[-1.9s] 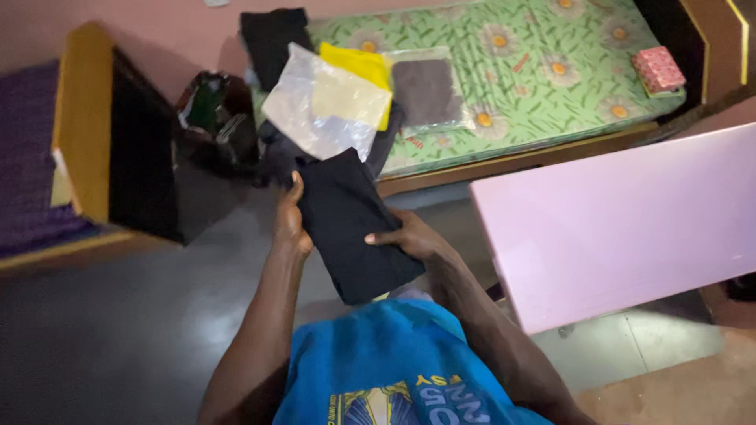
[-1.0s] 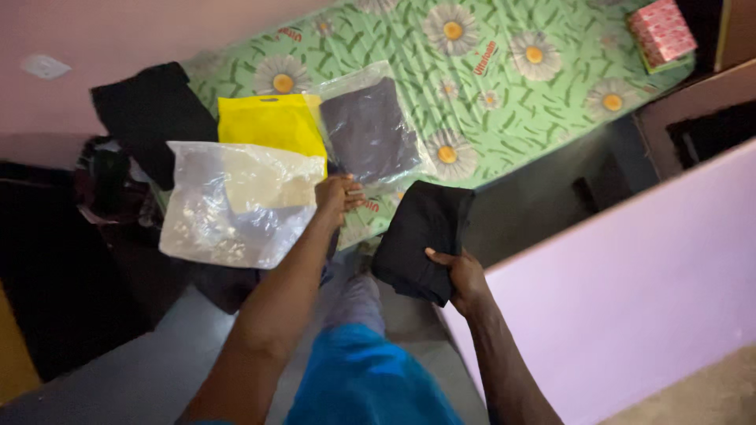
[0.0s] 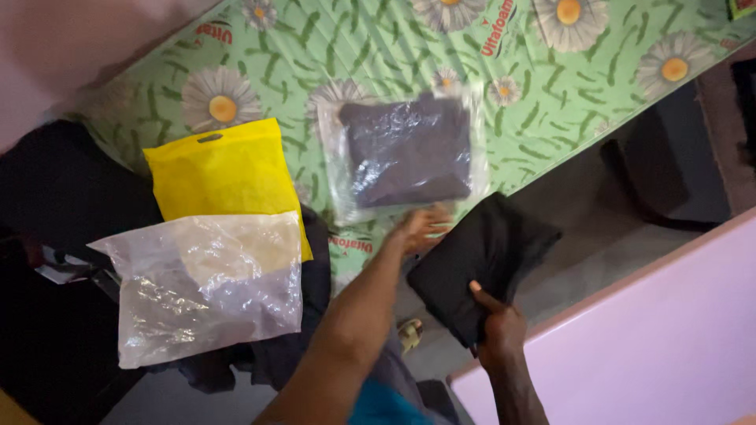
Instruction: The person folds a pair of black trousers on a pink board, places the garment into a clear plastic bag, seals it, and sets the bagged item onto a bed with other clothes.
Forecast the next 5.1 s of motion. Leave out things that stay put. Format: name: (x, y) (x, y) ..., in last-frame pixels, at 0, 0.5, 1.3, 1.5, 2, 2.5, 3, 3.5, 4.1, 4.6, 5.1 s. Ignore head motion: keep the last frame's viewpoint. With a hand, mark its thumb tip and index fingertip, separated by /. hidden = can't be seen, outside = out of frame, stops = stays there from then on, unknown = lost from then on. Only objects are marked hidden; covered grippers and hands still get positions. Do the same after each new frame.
folded black trousers: (478, 267) (473, 295) (453, 330) (447, 337) (472, 380) (527, 407) (462, 360) (451, 317) (446, 295) (464, 323) (454, 323)
clear zip bag with dark clothing: (404, 153) (413, 144) (443, 158) (442, 160) (475, 184) (533, 277) (489, 304) (471, 301) (462, 283) (474, 300) (451, 303)
left hand: (435, 212)/(436, 213) (343, 192)/(335, 186) (382, 237)/(395, 212) (390, 220)/(395, 212) (469, 237)/(463, 227) (527, 299)/(515, 291) (499, 344)/(486, 333) (498, 394)/(506, 377) (473, 346)/(468, 333) (464, 301)/(455, 295) (441, 283)/(426, 276)
right hand: (476, 286)/(473, 275) (471, 310)/(473, 302) (451, 350)/(452, 342) (446, 357)/(445, 348) (477, 413)/(475, 384) outside/(524, 403) (474, 365)/(466, 351) (449, 321)/(452, 309) (460, 284)/(468, 278) (452, 341)/(459, 337) (509, 358)/(518, 334)

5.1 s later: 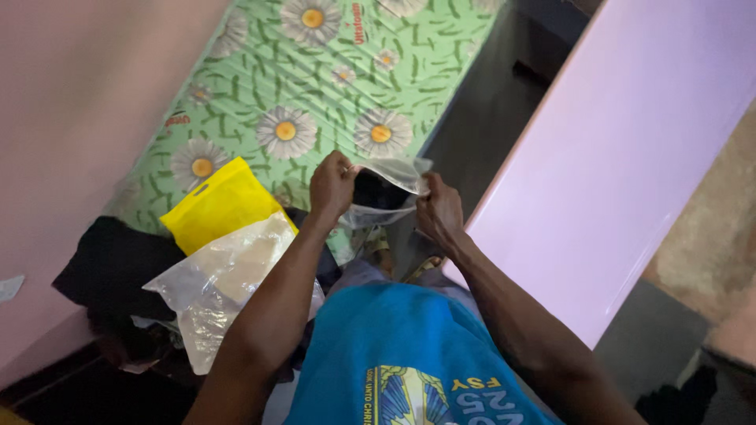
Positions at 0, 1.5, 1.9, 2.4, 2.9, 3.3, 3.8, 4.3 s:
folded black trousers: (380, 190) (661, 312) (672, 316) (667, 316) (693, 314) (677, 336) (686, 338) (683, 327)
clear zip bag with dark clothing: (384, 189) (629, 300) (644, 301) (642, 293) (666, 294) (658, 299) (669, 298) (664, 304)
left hand: (359, 169)/(347, 169) (594, 250)/(604, 255) (650, 269)/(646, 257) (663, 225)/(660, 223) outside outside outside outside/(753, 288)
right hand: (426, 193)/(425, 176) outside outside outside outside outside outside outside

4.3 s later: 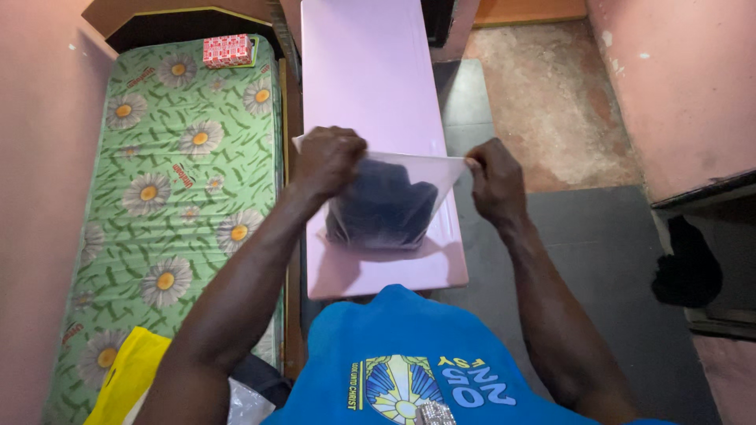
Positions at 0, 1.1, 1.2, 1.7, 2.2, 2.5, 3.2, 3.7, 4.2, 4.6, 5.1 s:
folded black trousers: (380, 203) (365, 168) (360, 150) (373, 206) stops
clear zip bag with dark clothing: (380, 198) (364, 166) (360, 150) (374, 211) stops
left hand: (362, 146)/(368, 151) (284, 129)/(288, 128) (274, 131)/(279, 129) (306, 271)/(309, 269) (319, 241)/(313, 238) (362, 184)/(347, 163) (366, 183)/(357, 164) stops
right hand: (467, 157)/(472, 158) (437, 145)/(432, 141) (439, 137)/(433, 127) (441, 273)/(435, 270) (427, 235)/(436, 226) (373, 187)/(386, 167) (371, 184)/(379, 165) stops

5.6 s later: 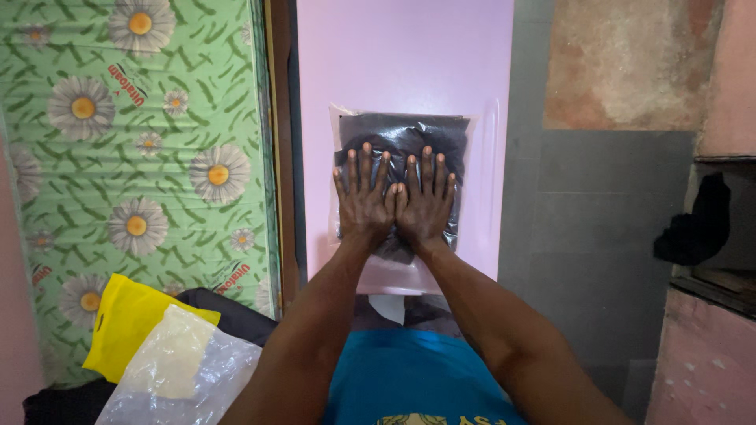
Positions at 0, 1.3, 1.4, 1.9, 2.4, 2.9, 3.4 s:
left hand: (396, 186)/(384, 153) (407, 157)/(393, 119) (407, 156)/(394, 117) (405, 225)/(388, 181) stops
right hand: (401, 185)/(413, 156) (420, 154)/(433, 126) (421, 151)/(434, 123) (410, 215)/(430, 179) (403, 220)/(418, 190) stops

